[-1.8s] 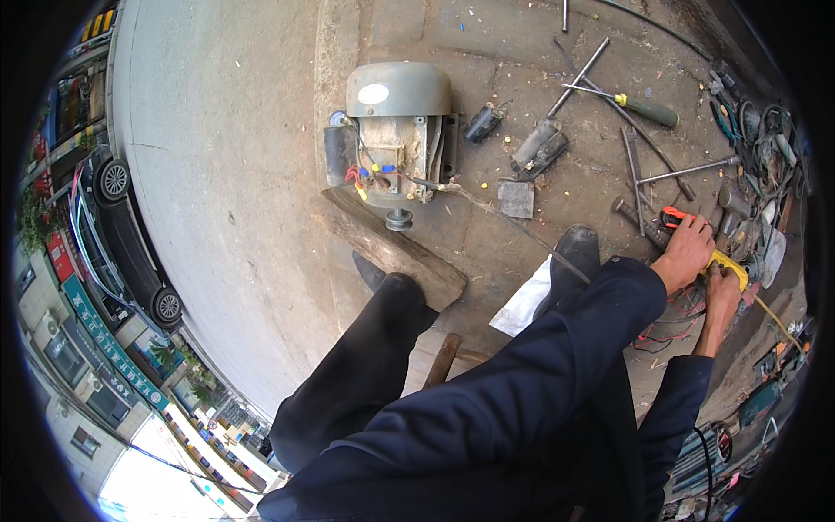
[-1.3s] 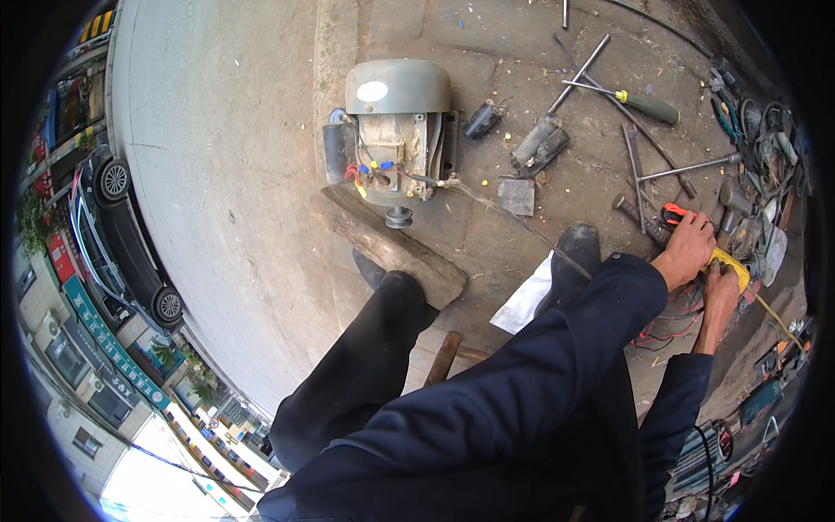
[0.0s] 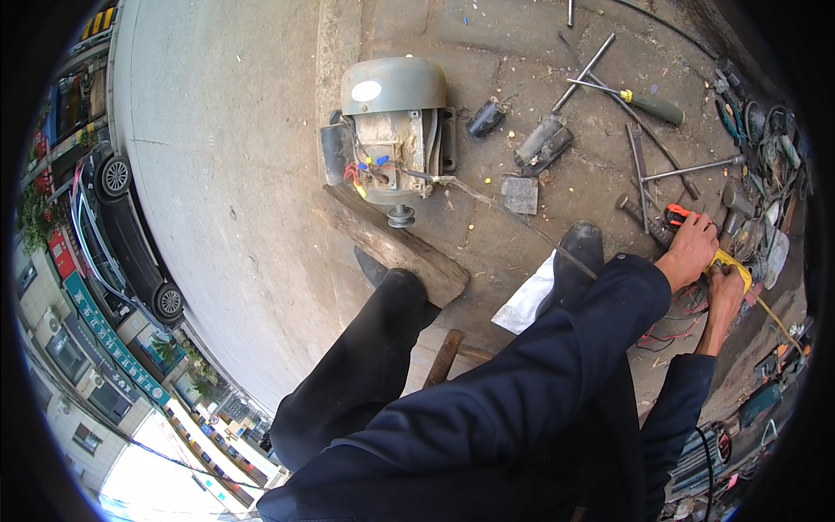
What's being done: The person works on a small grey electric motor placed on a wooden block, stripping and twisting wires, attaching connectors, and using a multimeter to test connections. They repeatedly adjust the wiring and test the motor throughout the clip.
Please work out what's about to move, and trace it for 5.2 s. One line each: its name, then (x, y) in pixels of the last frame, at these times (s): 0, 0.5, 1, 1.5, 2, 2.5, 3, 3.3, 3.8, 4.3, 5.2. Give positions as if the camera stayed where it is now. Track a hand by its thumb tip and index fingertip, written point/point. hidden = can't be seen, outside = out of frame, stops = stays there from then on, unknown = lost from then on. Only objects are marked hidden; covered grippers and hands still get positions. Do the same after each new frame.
small grey electric motor: (394, 132) (394, 132) (394, 132) (394, 132) (404, 128) (429, 127) (424, 134) (423, 133) (414, 136) (412, 138) (408, 133)
wooden block: (395, 244) (395, 244) (395, 244) (395, 244) (395, 244) (395, 244) (395, 244) (396, 243) (330, 219) (354, 210) (358, 203)
motor power cord with plug: (558, 248) (562, 248) (573, 235) (567, 231) (558, 224) (542, 214) stops
left hand: (697, 263)/(707, 241) (699, 263)/(708, 243) (699, 263)/(708, 240) (564, 262)/(570, 242) (412, 210)/(365, 188) (390, 182)/(356, 123) (372, 218)/(344, 220) (400, 217)/(362, 230) (363, 216)/(312, 206) (379, 196)/(325, 186) (371, 201)/(321, 183)
right hand: (718, 265)/(725, 271) (719, 267)/(727, 274) (726, 268)/(730, 281) (603, 68)/(605, 54) (389, 87)/(428, 53) (455, 107)/(518, 105) (455, 125)/(510, 118) (455, 126)/(508, 118) (450, 128)/(502, 119) (441, 128)/(492, 111) (451, 133)/(492, 120)

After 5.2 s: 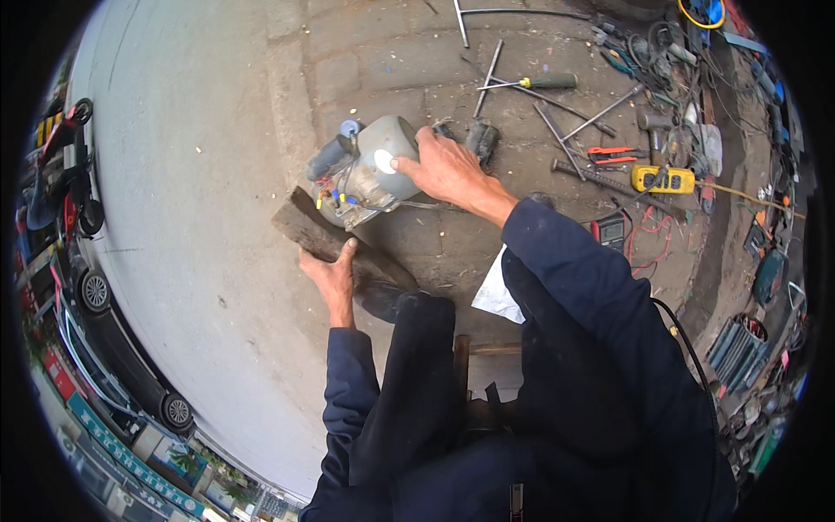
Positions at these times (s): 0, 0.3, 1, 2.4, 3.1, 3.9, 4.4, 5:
wooden block: (342, 244) (334, 248) (334, 248) (334, 248) (334, 248) (334, 248) (334, 248) (316, 256)
yellow power strip: (663, 180) (663, 180) (663, 180) (670, 171) (677, 171) (670, 169) (661, 165) (665, 164)
motor power cord with plug: (495, 203) (495, 203) (570, 227) (518, 231) (516, 226) (518, 219) (540, 192) (521, 192)
left hand: (352, 241)/(305, 238) (327, 259)/(299, 255) (603, 183)/(606, 158) (638, 184)/(655, 156) (653, 188)/(663, 161) (645, 181)/(652, 157) (434, 213)/(416, 205) (330, 247)/(309, 263)
right hand: (402, 158)/(430, 141) (616, 149)/(622, 159) (668, 199)/(669, 200) (674, 183)/(676, 188) (684, 181)/(689, 188) (685, 182)/(688, 191) (653, 164)/(664, 166) (615, 156)/(622, 152)

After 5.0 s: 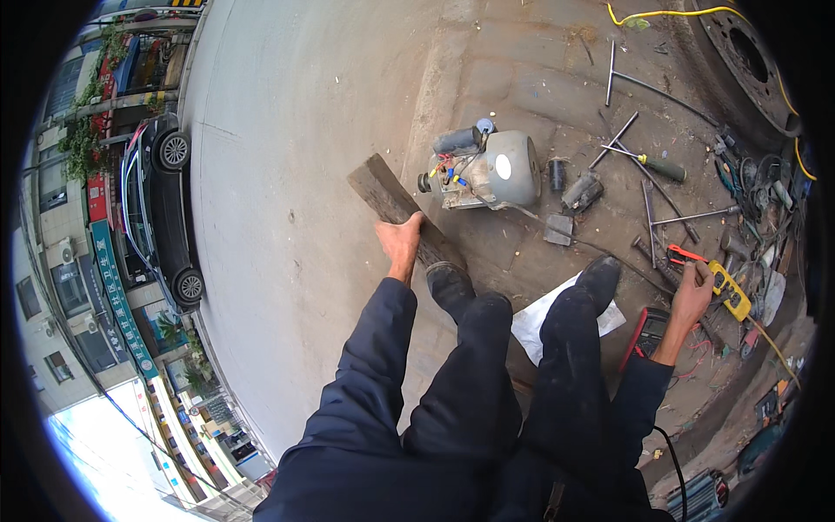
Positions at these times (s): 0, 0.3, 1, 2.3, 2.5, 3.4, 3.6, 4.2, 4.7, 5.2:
small grey electric motor: (487, 171) (487, 171) (487, 171) (483, 176) (481, 174) (470, 170) stops
wooden block: (406, 215) (362, 245) (421, 289) stops
black capacitor with wire leads: (485, 127) (485, 127) (485, 127) (503, 142) (492, 119) (503, 129) (507, 128) (512, 132) (500, 121) (444, 140)
yellow wire connector cap: hidden hidden hidden (456, 213) (456, 213) (456, 213) (452, 211) (451, 206) (451, 206) (452, 192)
motor wires with blue connectors: (450, 174) (450, 174) (450, 174) (450, 174) (450, 174) (445, 194) stops
left hand: (419, 215)/(393, 220) (379, 245)/(352, 250) (420, 290)/(415, 287) (428, 137)/(455, 155) (422, 154)/(453, 160) (458, 217)/(442, 184) (453, 216)/(441, 184) (450, 221)/(437, 187) (441, 211)/(437, 194) (454, 206)/(451, 191)
right hand: (690, 262)/(697, 262) (688, 253)/(696, 252) (541, 129)/(554, 134) (496, 147)/(521, 124) (485, 124)/(505, 107) (485, 127)/(515, 132) (489, 126)/(520, 124) (496, 128)/(525, 130) (491, 119)/(516, 106) (482, 143)/(497, 145)

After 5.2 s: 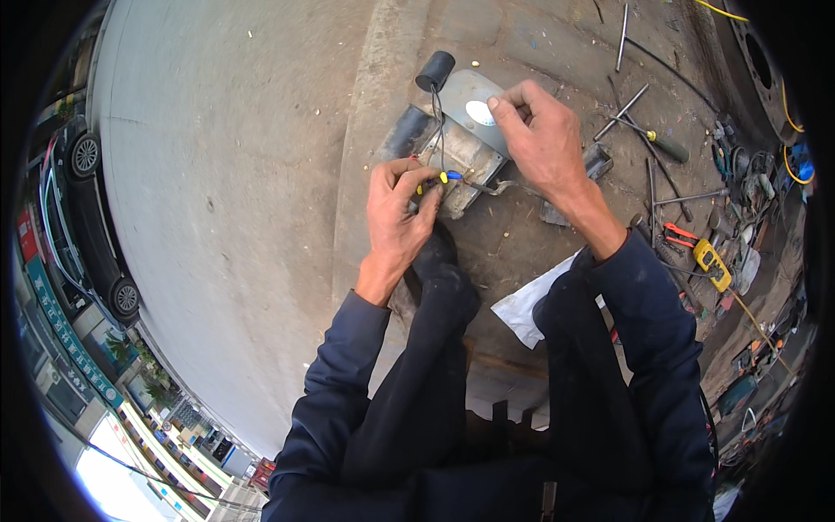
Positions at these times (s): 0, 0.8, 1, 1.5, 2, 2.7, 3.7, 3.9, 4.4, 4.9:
motor wires with blue connectors: (433, 179) (429, 172) (430, 172) (432, 172) (435, 171) (436, 170) (422, 166) stops
left hand: (435, 190)/(433, 171) (423, 179)/(422, 164) (434, 184)/(440, 163) (446, 184)/(444, 161) (422, 189)/(401, 153) (422, 184)/(418, 162) (417, 172)/(412, 162) stops
right hand: (486, 108)/(500, 109) (453, 175)/(470, 168) (454, 177)/(470, 171) (461, 179)/(474, 171) stops

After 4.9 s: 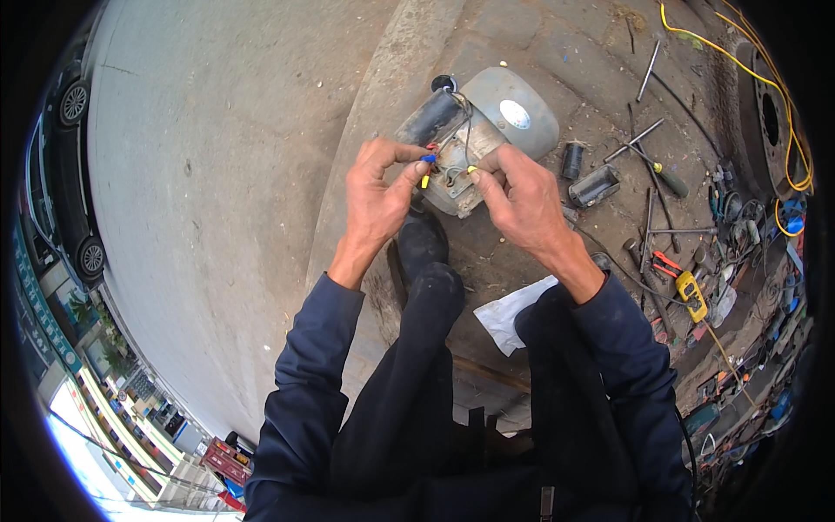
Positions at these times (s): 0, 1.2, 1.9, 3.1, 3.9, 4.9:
left hand: (426, 167)/(423, 155) (430, 183)/(417, 172) (440, 172)/(433, 153) (419, 164)/(425, 155) (419, 167)/(423, 155) (459, 184)/(472, 159)

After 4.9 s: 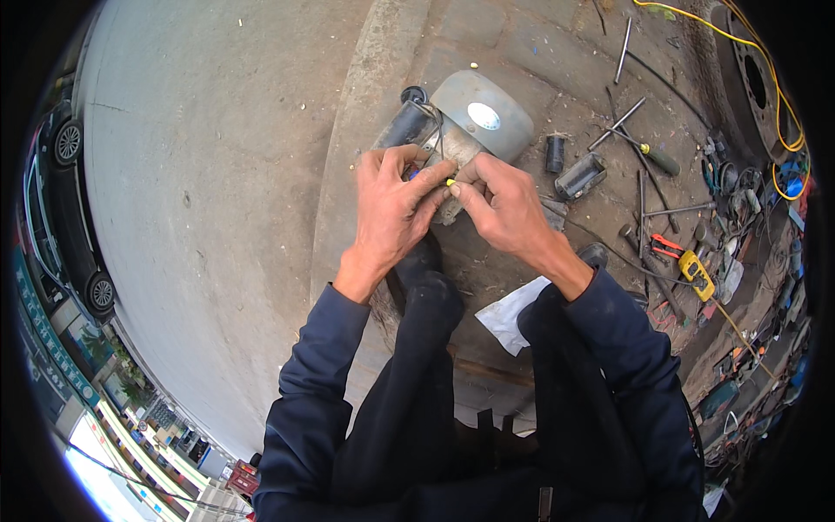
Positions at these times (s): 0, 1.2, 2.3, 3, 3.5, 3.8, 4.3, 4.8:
yellow wire connector cap: (450, 183) hidden (438, 177) (459, 170) (475, 237) (437, 245) stops
motor wires with blue connectors: (414, 172) hidden hidden (444, 175) stops
left hand: (440, 191)/(448, 166) (434, 179)/(435, 172) (424, 181)/(426, 173) (432, 182)/(430, 175) stops
right hand: (460, 188)/(468, 182) (454, 178)/(468, 173) (446, 187)/(456, 176) (463, 180)/(480, 172) (481, 233)/(495, 230) (461, 154)/(467, 160) (440, 153)/(443, 165) (484, 104)/(487, 122)

